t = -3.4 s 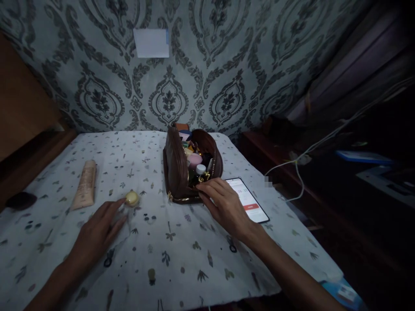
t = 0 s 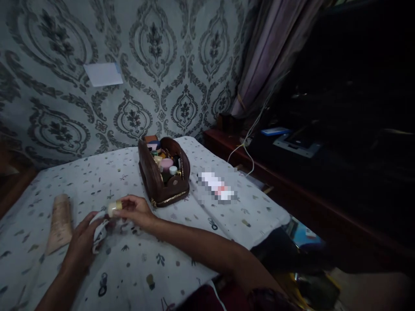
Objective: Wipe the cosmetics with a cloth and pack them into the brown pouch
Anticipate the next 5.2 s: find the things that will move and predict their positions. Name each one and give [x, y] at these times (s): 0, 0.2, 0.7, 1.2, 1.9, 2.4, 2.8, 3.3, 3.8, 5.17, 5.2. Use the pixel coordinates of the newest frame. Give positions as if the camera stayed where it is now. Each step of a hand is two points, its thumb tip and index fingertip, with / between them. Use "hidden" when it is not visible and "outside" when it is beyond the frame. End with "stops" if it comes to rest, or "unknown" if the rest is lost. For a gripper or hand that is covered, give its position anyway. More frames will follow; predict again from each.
small yellow-lidded jar: [115, 209] [112, 211] [105, 211] [109, 210] [110, 212] [107, 214] [111, 213] [109, 215] [112, 218] [160, 148] [159, 148]
white wiping cloth: [99, 228] [103, 230] [104, 232] [110, 236] [102, 238] [101, 237] [104, 240] [107, 241] [108, 243] [115, 241] [114, 241]
left hand: [107, 217]/[104, 216] [113, 220]/[106, 205] [107, 216]/[108, 215] [108, 213]/[114, 230] [109, 219]/[109, 208] [101, 213]/[106, 221] [109, 220]/[106, 202] [111, 220]/[112, 211] [113, 223]/[112, 212] [118, 220]/[121, 220] [118, 220]/[121, 220]
right hand: [109, 219]/[117, 205] [112, 214]/[118, 205] [109, 219]/[110, 201] [107, 216]/[113, 207] [107, 219]/[110, 205] [107, 222]/[107, 204] [109, 214]/[111, 207] [108, 217]/[113, 213] [111, 215]/[118, 216] [160, 155]/[158, 151] [160, 156]/[158, 151]

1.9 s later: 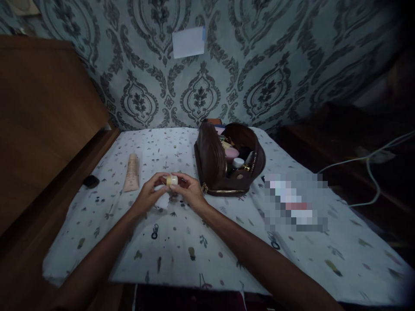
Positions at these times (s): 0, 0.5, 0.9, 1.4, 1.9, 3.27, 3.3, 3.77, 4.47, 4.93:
small yellow-lidded jar: [172, 181] [170, 182] [172, 182] [169, 183] [171, 187] [228, 134] stops
white wiping cloth: [162, 199] [161, 198] [163, 201] [164, 203] [165, 204] [169, 206] stops
left hand: [170, 186]/[170, 177] [164, 179]/[165, 186] [170, 187]/[167, 171] [171, 188]/[170, 181] [172, 191]/[169, 181] [176, 190]/[174, 191] stops
right hand: [170, 186]/[171, 175] [169, 189]/[169, 174] [171, 183]/[170, 176] [171, 185]/[171, 182] [176, 185]/[175, 187] [226, 142]/[225, 136] [226, 142]/[224, 136] [225, 143]/[226, 137] [223, 138]/[224, 132] [227, 136]/[222, 132]

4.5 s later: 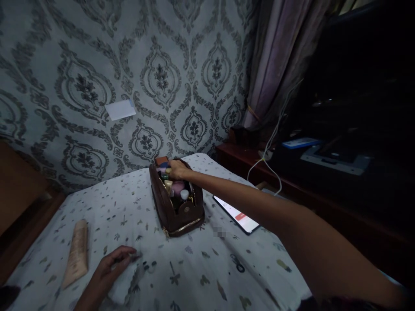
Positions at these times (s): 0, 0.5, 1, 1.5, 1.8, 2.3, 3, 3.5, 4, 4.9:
white wiping cloth: [123, 282] [124, 282] [124, 283] [123, 283] [123, 283] [123, 283] [123, 283] [118, 276] [123, 276] [134, 275]
left hand: [129, 255]/[133, 253] [130, 255]/[134, 254] [130, 255]/[134, 253] [130, 257]/[134, 254] [130, 257]/[134, 253] [130, 256]/[134, 254] [132, 255]/[135, 254] [124, 252]/[128, 253] [3, 279]/[11, 275] [132, 258]/[135, 269]
right hand: [167, 176]/[167, 170] [169, 174]/[165, 171] [168, 176]/[167, 171] [164, 172]/[163, 169] [165, 170]/[164, 173] [168, 172]/[168, 166] [172, 159]/[171, 152] [146, 249]/[144, 250] [113, 303]/[117, 298] [132, 264]/[139, 274]

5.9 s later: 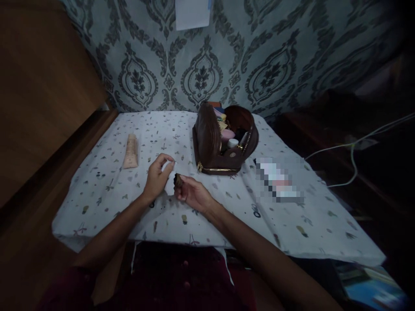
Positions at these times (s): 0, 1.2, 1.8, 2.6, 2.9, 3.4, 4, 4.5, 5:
white wiping cloth: [169, 181] [166, 181] [171, 183] [174, 184] [173, 183] [173, 186] [176, 191] [177, 190] [180, 184]
round black compact: [177, 181] [175, 175] [180, 172] [178, 176] [179, 175] [178, 179] [183, 175] [188, 176] [236, 142]
left hand: [174, 161]/[173, 162] [173, 161]/[173, 172] [177, 167]/[171, 177] [182, 178]/[175, 180] [178, 175]/[182, 166] [176, 166]/[181, 171] [183, 171]/[184, 168] [186, 166]/[185, 166] [188, 165]/[185, 171]
right hand: [178, 175]/[178, 181] [181, 175]/[179, 170] [183, 173]/[184, 172] [184, 174]/[181, 176] [182, 177]/[178, 177] [175, 189]/[178, 175] [178, 182]/[184, 171] [184, 183]/[190, 170] [231, 148]/[237, 133]

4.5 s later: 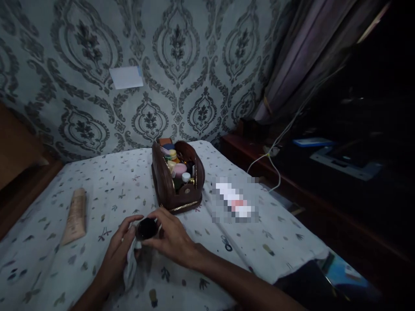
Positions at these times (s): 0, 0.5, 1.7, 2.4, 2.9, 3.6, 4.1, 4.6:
white wiping cloth: [131, 259] [134, 248] [140, 250] [138, 258] [137, 257] [97, 240] [76, 231] [115, 239]
round black compact: [147, 229] [181, 183] [178, 157] [183, 170] [178, 176] stops
large beige cosmetic tube: [76, 216] [76, 216] [76, 216] [76, 216] [76, 216] [76, 216] [76, 210] [115, 232]
left hand: [137, 223]/[142, 217] [140, 221]/[142, 224] [146, 224]/[149, 233] [144, 229]/[148, 236] [144, 228]/[149, 235] [84, 208]/[89, 207] [87, 215]/[74, 208] [119, 235]/[116, 225]
right hand: [139, 245]/[144, 224] [176, 191]/[179, 175] [176, 162]/[176, 154] [181, 177]/[178, 165] [176, 184]/[174, 173] [148, 238]/[166, 247] [102, 242]/[109, 241] [119, 215]/[115, 221]

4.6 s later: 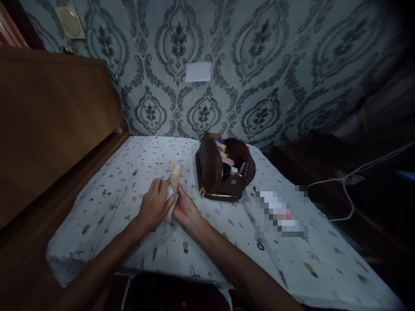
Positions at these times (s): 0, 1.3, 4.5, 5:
white wiping cloth: [171, 195] [163, 185] [181, 183] [164, 159]
large beige cosmetic tube: [172, 190] [176, 218] [189, 171] [177, 188]
left hand: [175, 194]/[172, 186] [170, 174]/[167, 180] [187, 192]/[189, 172] [174, 158]/[172, 156]
right hand: [173, 181]/[169, 184] [171, 189]/[160, 204] [186, 184]/[175, 183] [177, 195]/[162, 198]

